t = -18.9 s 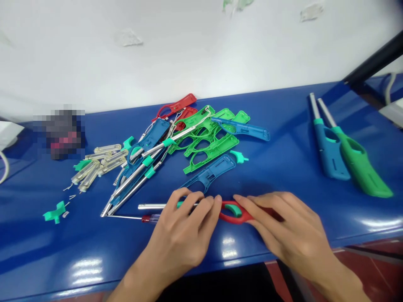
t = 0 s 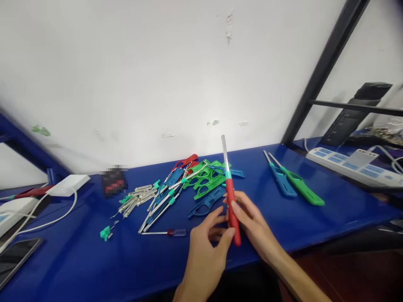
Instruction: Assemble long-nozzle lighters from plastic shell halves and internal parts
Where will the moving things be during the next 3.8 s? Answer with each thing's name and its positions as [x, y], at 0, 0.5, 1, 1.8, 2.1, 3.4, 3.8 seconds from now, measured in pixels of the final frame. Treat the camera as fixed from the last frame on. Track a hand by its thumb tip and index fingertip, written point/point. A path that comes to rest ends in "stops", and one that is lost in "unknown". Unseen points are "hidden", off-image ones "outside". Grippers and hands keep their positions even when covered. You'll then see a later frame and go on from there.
red long-nozzle lighter: [231, 195] [219, 203] [218, 207] [217, 207] [217, 207] [226, 208] [226, 209]
left hand: [233, 229]/[225, 208] [225, 255]/[230, 227] [222, 257]/[234, 240] [222, 256]/[227, 241] [221, 256]/[228, 242] [225, 259]/[225, 234] [224, 261]/[225, 242]
right hand: [231, 203]/[224, 197] [217, 216]/[214, 208] [217, 218]/[213, 212] [213, 221]/[210, 215] [213, 222]/[211, 216] [225, 220]/[217, 209] [226, 220]/[217, 209]

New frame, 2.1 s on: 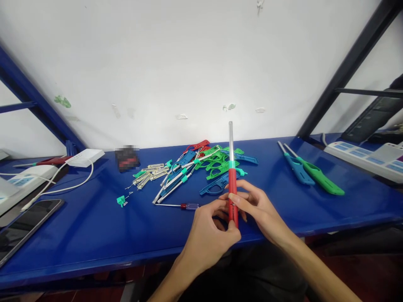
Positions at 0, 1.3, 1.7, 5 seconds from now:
red long-nozzle lighter: [232, 182] [241, 184] [242, 185] [222, 224]
left hand: [236, 226]/[243, 214] [239, 230]/[239, 208] [238, 231]/[239, 215] [199, 227]/[200, 229]
right hand: [229, 194]/[225, 191] [241, 193]/[232, 185] [242, 194]/[232, 185] [274, 228]/[259, 206]

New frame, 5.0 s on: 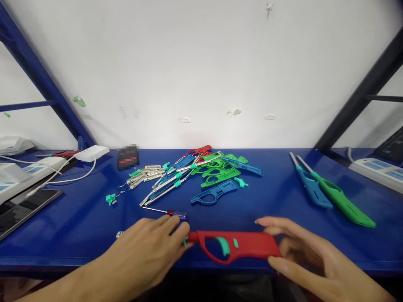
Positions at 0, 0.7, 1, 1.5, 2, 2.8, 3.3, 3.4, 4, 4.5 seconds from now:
red long-nozzle lighter: [208, 242] [202, 231] [201, 230] [202, 230] [204, 226] [201, 231] [202, 237] [200, 232] [203, 224] [200, 225]
left hand: [182, 241]/[183, 243] [214, 247]/[225, 229] [209, 254]/[218, 241] [219, 253]/[218, 254] [234, 243]/[232, 241] [233, 239]/[231, 246] [246, 247]/[252, 232] [243, 243]/[248, 229] [244, 241]/[249, 227] [241, 244]/[247, 230]
right hand: [269, 258]/[257, 227] [258, 242]/[252, 217] [258, 241]/[249, 223] [254, 246]/[247, 227] [253, 247]/[248, 229] [255, 246]/[250, 232] [256, 243]/[251, 232] [254, 245]/[248, 226] [254, 241]/[249, 225] [254, 245]/[252, 232]

